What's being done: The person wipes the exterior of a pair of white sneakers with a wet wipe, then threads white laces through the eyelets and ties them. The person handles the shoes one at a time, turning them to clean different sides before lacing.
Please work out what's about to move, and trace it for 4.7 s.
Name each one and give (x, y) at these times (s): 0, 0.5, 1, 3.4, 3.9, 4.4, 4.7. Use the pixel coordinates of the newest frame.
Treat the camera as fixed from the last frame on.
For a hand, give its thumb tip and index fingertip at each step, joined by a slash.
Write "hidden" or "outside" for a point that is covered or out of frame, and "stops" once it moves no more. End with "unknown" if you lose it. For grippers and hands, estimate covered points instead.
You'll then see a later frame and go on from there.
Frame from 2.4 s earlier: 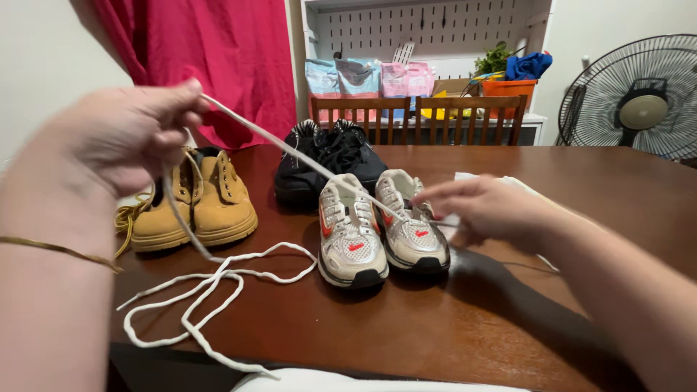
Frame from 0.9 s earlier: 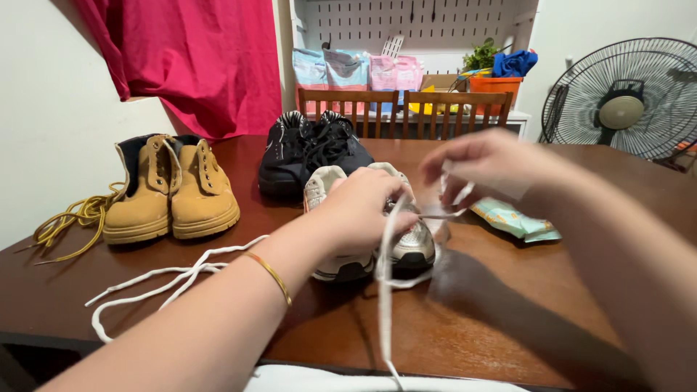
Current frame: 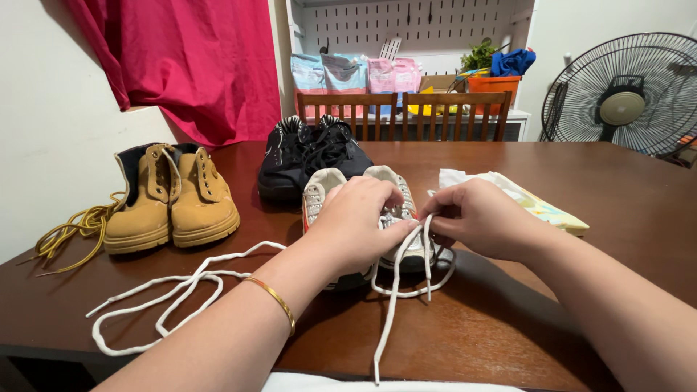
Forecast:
white sneaker with red swoosh: (403, 223) (401, 223) (399, 225) (409, 201) (409, 201) (387, 223) (387, 233)
white shoelace: (419, 231) (419, 230) (429, 225) (428, 49) (380, 196) (424, 200) (424, 215)
right hand: (430, 225)/(424, 226) (428, 221)/(430, 221) (441, 218)/(448, 216) outside (472, 66)/(444, 72) (421, 215)/(425, 214) (428, 213)/(428, 222)

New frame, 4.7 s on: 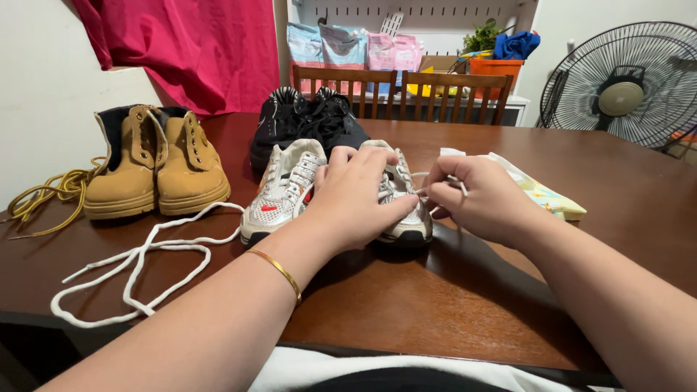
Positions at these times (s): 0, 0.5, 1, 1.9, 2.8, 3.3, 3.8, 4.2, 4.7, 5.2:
white sneaker with red swoosh: (399, 196) (399, 201) (395, 201) (393, 204) (384, 208) stops
white shoelace: (425, 189) (390, 194) (395, 193) (393, 198) (383, 204) (383, 204) (383, 200) (376, 195) (377, 203) (380, 201)
left hand: (414, 204)/(394, 162) (385, 163)/(381, 166) (391, 178)/(386, 176) (383, 144)/(366, 146) (396, 145)/(385, 158) (350, 171)/(340, 150) (349, 162)/(343, 161) (391, 126)/(404, 136) (357, 48)/(361, 77) (416, 104)/(397, 108)
right hand: (430, 187)/(428, 197) (420, 196)/(424, 199) (404, 208)/(421, 208) (416, 208)/(432, 215) (401, 213)/(420, 227) (441, 173)/(426, 165) (425, 166)/(413, 173) (394, 156)/(383, 164) (434, 138)/(423, 154) (415, 146)/(398, 154)

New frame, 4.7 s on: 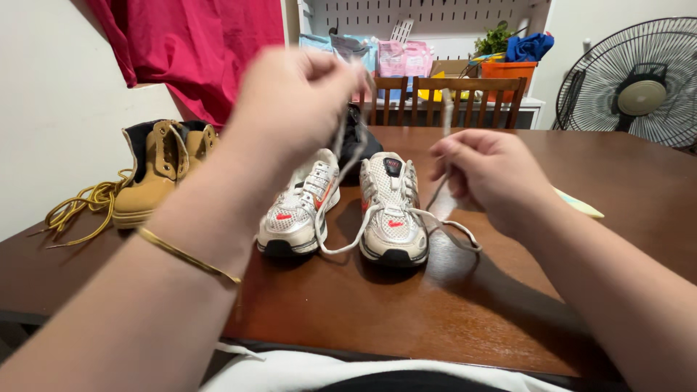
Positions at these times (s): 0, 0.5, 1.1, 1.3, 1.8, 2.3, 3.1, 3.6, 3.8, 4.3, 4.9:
white shoelace: (390, 209) (393, 207) (394, 193) (374, 196) (371, 195) (391, 193) (400, 204) (394, 201) (393, 200) (395, 198) (454, 201)
left hand: (368, 61)/(372, 87) (426, 112)/(409, 116) (328, 114)/(333, 118) (283, 120)/(291, 127) (242, 97)/(249, 108) (115, 107)/(129, 104) (380, 197)/(386, 189) (363, 184)/(360, 182) (362, 183)/(360, 181) (360, 187)/(357, 186) (431, 171)/(419, 164)
right hand: (446, 144)/(435, 160) (427, 152)/(410, 160) (413, 165)/(411, 177) (376, 281)/(387, 270) (422, 247)/(417, 238) (512, 144)/(512, 149) (424, 230)/(420, 215) (427, 211)/(433, 219) (419, 241)/(419, 236) (433, 197)/(432, 188) (444, 172)/(437, 179)

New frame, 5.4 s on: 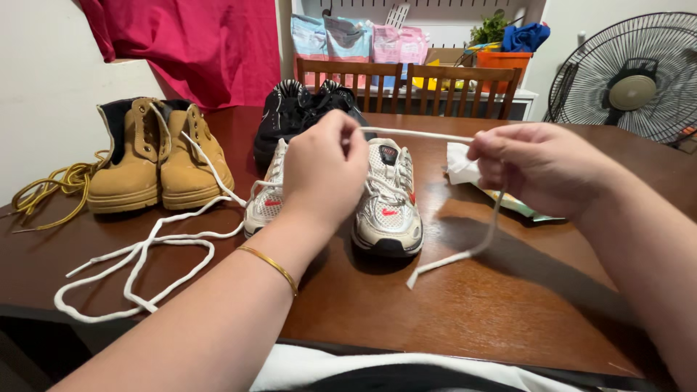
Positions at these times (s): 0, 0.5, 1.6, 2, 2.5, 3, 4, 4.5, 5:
white shoelace: (416, 134) (466, 220) (389, 135) (387, 127) (417, 176) (322, 182) (292, 186) (393, 194) (394, 199)
left hand: (358, 133)/(357, 137) (439, 174)/(448, 132) (337, 124)/(332, 132) (317, 123)/(314, 130) (408, 147)/(400, 137) (425, 173)/(434, 160) (399, 160)/(398, 158) (389, 164)/(387, 166) (388, 182)/(381, 185)
right hand: (486, 137)/(477, 155) (449, 160)/(435, 173) (459, 149)/(448, 163) (482, 123)/(480, 146) (432, 159)/(437, 186) (437, 162)/(427, 177) (412, 142)/(414, 171) (411, 198)/(393, 186) (409, 199)/(401, 187)

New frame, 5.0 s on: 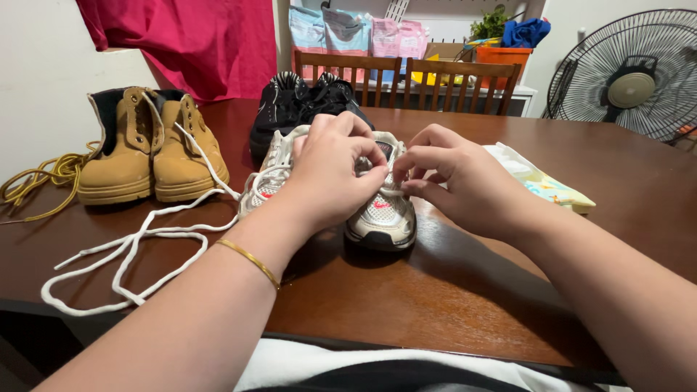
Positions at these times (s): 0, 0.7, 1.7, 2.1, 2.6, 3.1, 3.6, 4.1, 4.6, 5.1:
white sneaker with red swoosh: (382, 198) (383, 197) (385, 193) (384, 192) (390, 191) (386, 187) stops
white shoelace: (390, 191) (391, 190) (396, 185) (395, 186) (417, 182) (383, 181) (396, 173) (394, 168) (387, 169) (392, 177)
left hand: (384, 173)/(376, 176) (383, 182)/(380, 179) (390, 180)/(388, 178) (394, 180)/(392, 174) (389, 159)/(382, 171) (362, 140)/(377, 162) (353, 135)/(362, 158) (348, 122)/(351, 158) (342, 124)/(358, 156) (351, 135)/(349, 134)
right hand: (404, 190)/(397, 178) (409, 187)/(402, 175) (409, 182)/(405, 176) (409, 188)/(413, 184) (467, 179)/(469, 192) (416, 187)/(415, 173) (454, 157)/(468, 160) (513, 138)/(518, 139) (430, 162)/(432, 156) (464, 145)/(460, 130)

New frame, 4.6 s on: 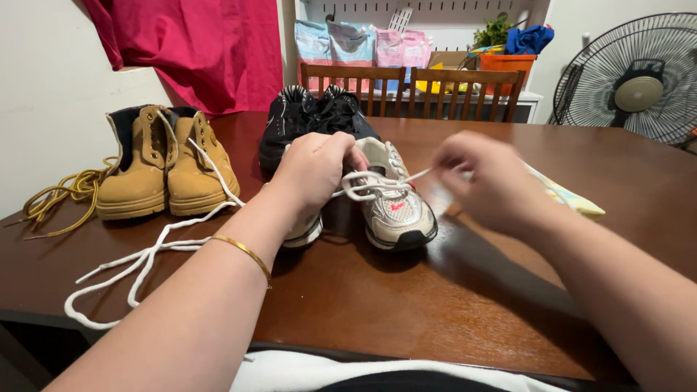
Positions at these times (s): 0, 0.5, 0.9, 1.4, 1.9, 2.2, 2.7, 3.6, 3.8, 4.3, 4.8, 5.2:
white shoelace: (394, 184) (399, 192) (402, 193) (391, 195) (401, 157) (420, 181) (420, 174) (415, 182) (417, 186) (402, 185) (400, 192) (396, 191)
left hand: (348, 143)/(365, 173) (357, 153)/(355, 152) (379, 197)/(367, 193) (365, 159)/(353, 163) (380, 154)/(378, 155) (372, 161)/(371, 157) (398, 162)/(398, 154) (395, 166)/(394, 162) (388, 165)/(386, 163) (399, 173)/(396, 171) (387, 167)/(383, 168) (383, 163)/(375, 168)
right hand: (437, 177)/(438, 170) (470, 158)/(465, 144) (437, 203)/(398, 185) (424, 204)/(404, 193) (420, 157)/(420, 166) (464, 135)/(452, 140) (459, 133)/(450, 141) (448, 155)/(449, 156) (473, 150)/(477, 153) (408, 177)/(411, 169) (411, 175)/(411, 156) (388, 168)/(382, 154)

